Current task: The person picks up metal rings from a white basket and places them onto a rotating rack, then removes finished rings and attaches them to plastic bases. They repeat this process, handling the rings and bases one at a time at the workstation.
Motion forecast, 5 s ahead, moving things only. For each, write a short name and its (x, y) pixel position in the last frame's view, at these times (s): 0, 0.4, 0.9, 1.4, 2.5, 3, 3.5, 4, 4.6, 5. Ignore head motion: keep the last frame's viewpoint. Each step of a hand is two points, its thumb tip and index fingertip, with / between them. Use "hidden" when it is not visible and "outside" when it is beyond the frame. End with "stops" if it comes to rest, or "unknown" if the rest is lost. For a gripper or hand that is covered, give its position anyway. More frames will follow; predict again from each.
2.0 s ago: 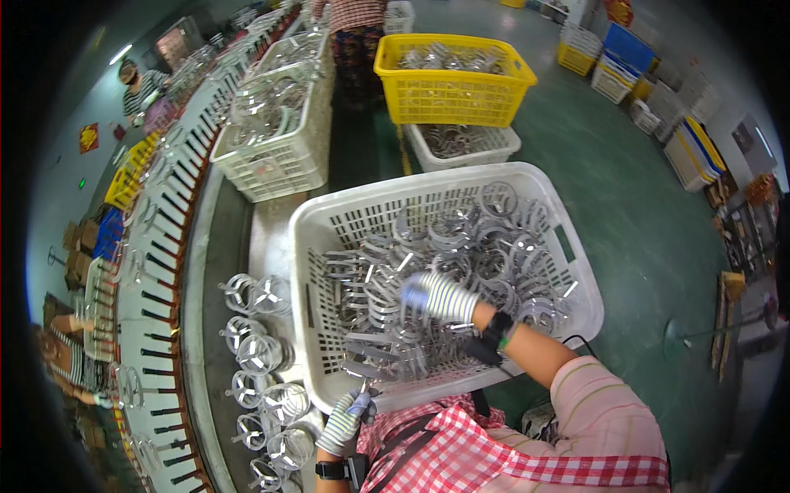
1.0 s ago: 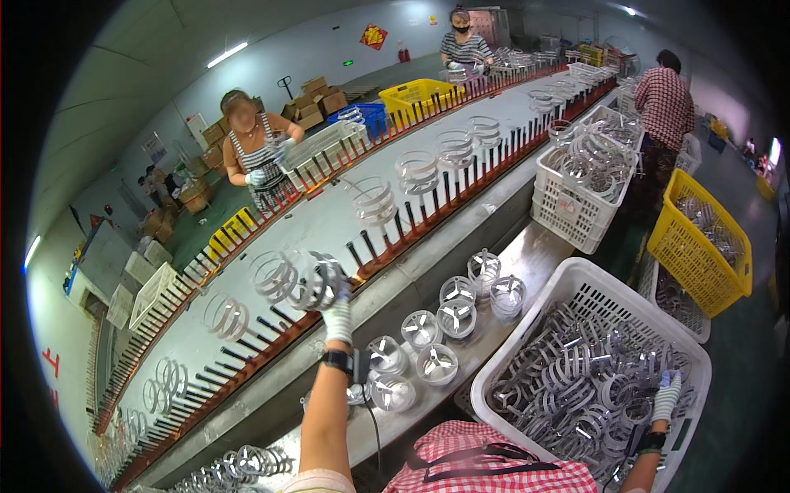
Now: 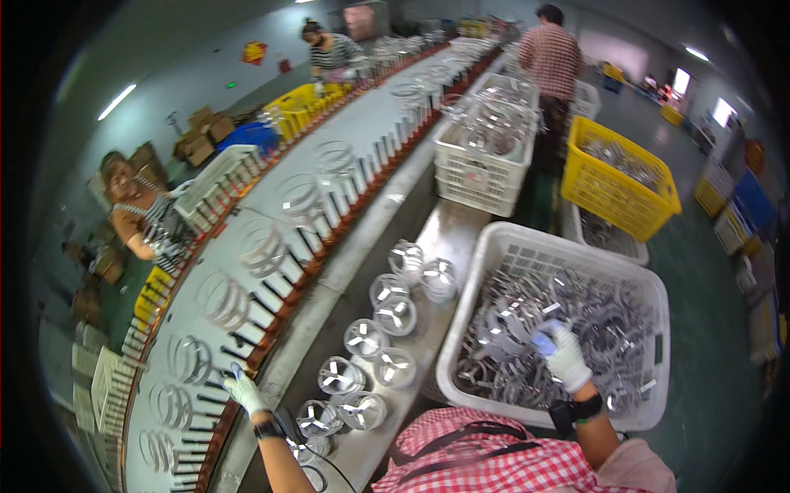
silver spiral ring holder: (515, 333) (459, 337) (465, 326) (480, 312) (252, 246) (206, 258) (200, 296) hidden hidden hidden
silver spiral ring holder: hidden hidden hidden hidden hidden hidden hidden hidden (636, 313) (633, 270)
left hand: (237, 364)/(223, 364) (426, 388)/(419, 362) (426, 371)/(435, 372) (444, 351)/(451, 360) (302, 264)/(300, 252) (249, 273)/(246, 272) (205, 342)/(203, 339) (270, 348)/(263, 332) (401, 323)/(382, 317) (526, 326)/(518, 302)
right hand: (536, 337)/(536, 335) (499, 331)/(492, 337) (507, 339)/(510, 292) (518, 319)/(516, 279) (566, 369)/(568, 372) (569, 370)/(572, 376) (575, 365)/(576, 371) (594, 343)/(594, 345) (639, 318)/(639, 324) (628, 298)/(625, 298)

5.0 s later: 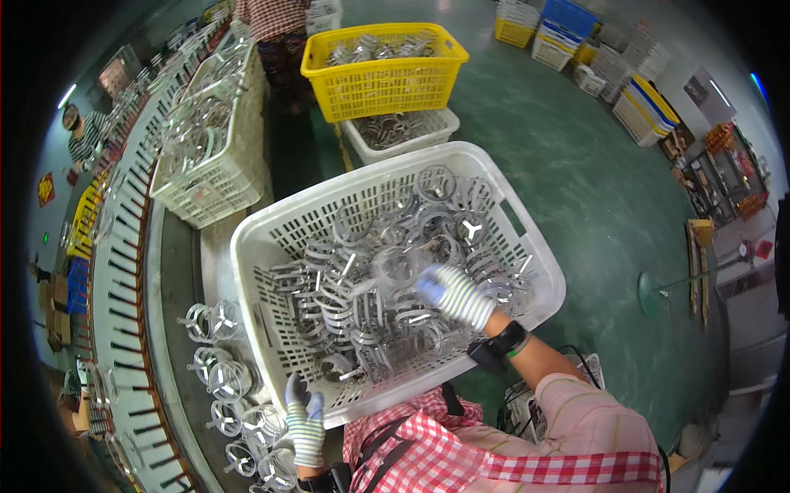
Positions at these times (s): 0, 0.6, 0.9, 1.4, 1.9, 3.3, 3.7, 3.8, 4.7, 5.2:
silver spiral ring holder: (401, 270) (258, 427) (232, 459) outside outside outside outside hidden hidden hidden
silver spiral ring holder: hidden hidden hidden hidden (474, 204) (254, 443) (125, 360) (117, 366) hidden hidden
left hand: (316, 397)/(295, 377) (294, 458)/(282, 445) (270, 486)/(280, 477) (264, 490)/(266, 481) (171, 470)/(165, 474) (280, 452)/(284, 437) (149, 376)/(137, 362) (148, 370)/(145, 363) (177, 405)/(169, 399) (240, 447)/(231, 439)
right hand: (424, 286)/(422, 282) (478, 197)/(477, 187) (506, 192)/(504, 184) (497, 172)/(502, 170) (506, 176)/(512, 173) (260, 456)/(251, 439) (387, 374)/(390, 364) (407, 378)/(412, 368) (428, 354)/(430, 347) (467, 296)/(466, 293)

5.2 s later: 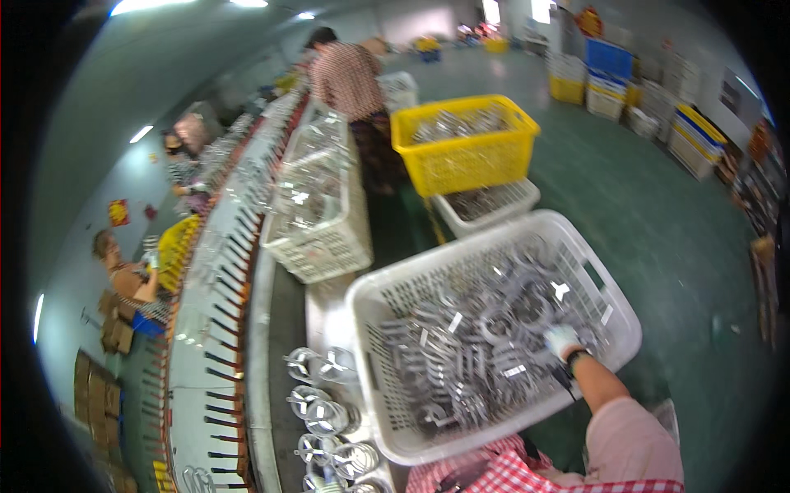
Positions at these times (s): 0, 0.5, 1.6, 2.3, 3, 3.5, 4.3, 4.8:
silver spiral ring holder: (539, 339) (492, 347) (358, 450) (351, 464) outside (203, 404) hidden hidden
left hand: (324, 472)/(316, 466) (428, 437)/(418, 424) (372, 483)/(380, 479) (367, 491)/(366, 474) outside/(324, 484) (233, 405)/(237, 401) (248, 419)/(256, 415) (317, 456)/(309, 451)
right hand: (548, 339)/(547, 338) (507, 342)/(509, 339) (391, 458)/(364, 423) (377, 460)/(352, 440) (399, 433)/(387, 414) (469, 434)/(473, 413) (470, 418)/(474, 402) (562, 320)/(565, 310)

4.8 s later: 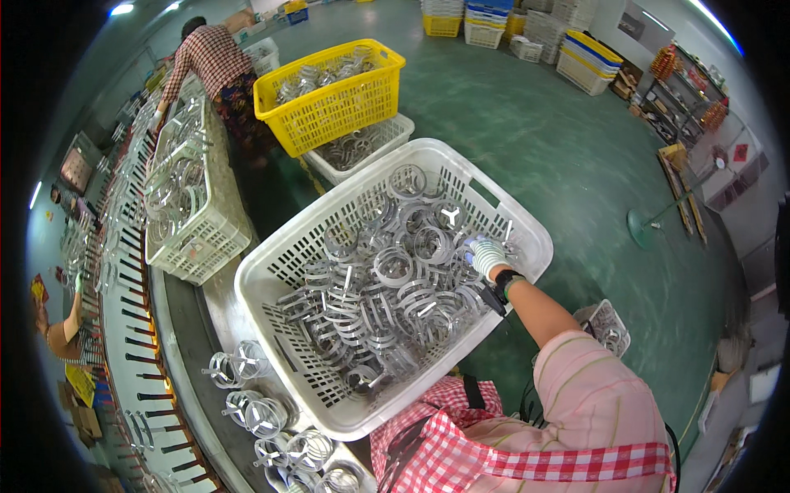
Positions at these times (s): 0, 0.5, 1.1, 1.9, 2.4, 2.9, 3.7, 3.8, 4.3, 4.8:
silver spiral ring holder: (467, 256) (468, 243) (347, 373) outside outside outside hidden hidden hidden hidden
silver spiral ring holder: hidden hidden hidden (345, 294) (349, 285) (314, 351) (310, 445) (312, 448) (303, 482) (293, 481)
silver spiral ring holder: hidden hidden hidden hidden hidden hidden (367, 264) (367, 264) (390, 254) (391, 252)
left hand: (274, 463)/(266, 460) (306, 429)/(296, 418) (361, 417)/(365, 410) outside outside outside (353, 458)/(357, 453) (351, 456)/(357, 451) (333, 468)/(338, 462) (329, 466)/(329, 461)
right hand: (471, 255)/(472, 243) (476, 230)/(476, 226) (353, 333)/(355, 333) (360, 279)/(357, 273) (386, 283)/(375, 276) (344, 344)/(338, 336) (336, 433)/(333, 437) (339, 431)/(336, 439) (409, 267)/(409, 258) (410, 248)/(412, 249)

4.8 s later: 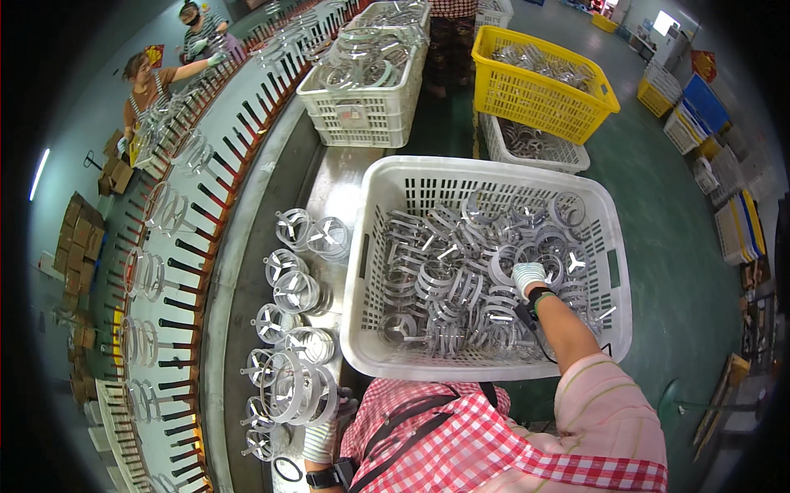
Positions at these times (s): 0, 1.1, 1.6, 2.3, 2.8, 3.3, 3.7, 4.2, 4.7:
silver spiral ring holder: (298, 389) (272, 304) (274, 273) (236, 211) (142, 273) hidden hidden hidden hidden
silver spiral ring holder: (509, 265) (313, 214) (323, 152) (447, 156) (469, 174) (442, 218) (386, 249) (304, 273) (274, 342)
left hand: (339, 400)/(339, 393) (310, 334)/(315, 329) (315, 294)/(319, 288) (268, 209)/(266, 204) (198, 288)/(200, 291) (200, 270)/(185, 275) (410, 263)/(416, 245) (361, 241)/(364, 239) (328, 307)/(332, 300)
right hand: (523, 273)/(522, 274) (368, 269)/(366, 228) (393, 210)/(395, 184) (421, 221)/(413, 219) (436, 233)/(431, 228) (433, 251)/(418, 244) (407, 262)/(410, 261) (529, 240)/(530, 243) (518, 241)/(521, 245)

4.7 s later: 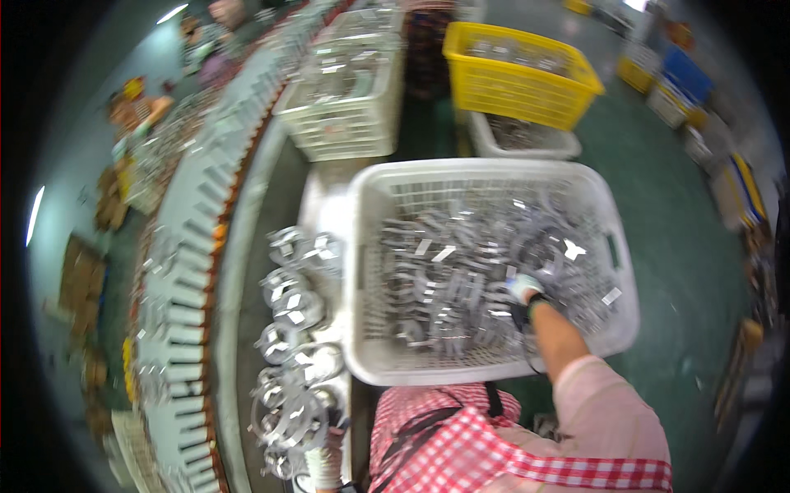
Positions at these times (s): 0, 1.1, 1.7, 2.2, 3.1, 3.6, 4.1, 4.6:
silver spiral ring holder: (290, 413) (194, 450) (194, 450) (194, 450) hidden hidden hidden hidden
silver spiral ring holder: hidden (510, 293) (381, 364) (332, 456) (245, 436) (222, 440) (230, 478) (224, 486)
silver spiral ring holder: (279, 343) (279, 343) (279, 343) (279, 343) (279, 343) (288, 366) (278, 373) (273, 367)
left hand: (325, 430)/(326, 419) (331, 459)/(330, 456) (321, 446)/(312, 445) (306, 450)/(278, 450) (268, 427)/(258, 422) (238, 427)/(232, 424) (223, 457)/(220, 454) (234, 472)/(232, 470)
right hand: (511, 283)/(515, 283) (541, 248)/(545, 241) (393, 326)/(392, 323) (308, 409)/(317, 419) (276, 370)/(271, 361) (284, 372)/(277, 365) (272, 371)/(269, 366) (277, 368)/(272, 364)

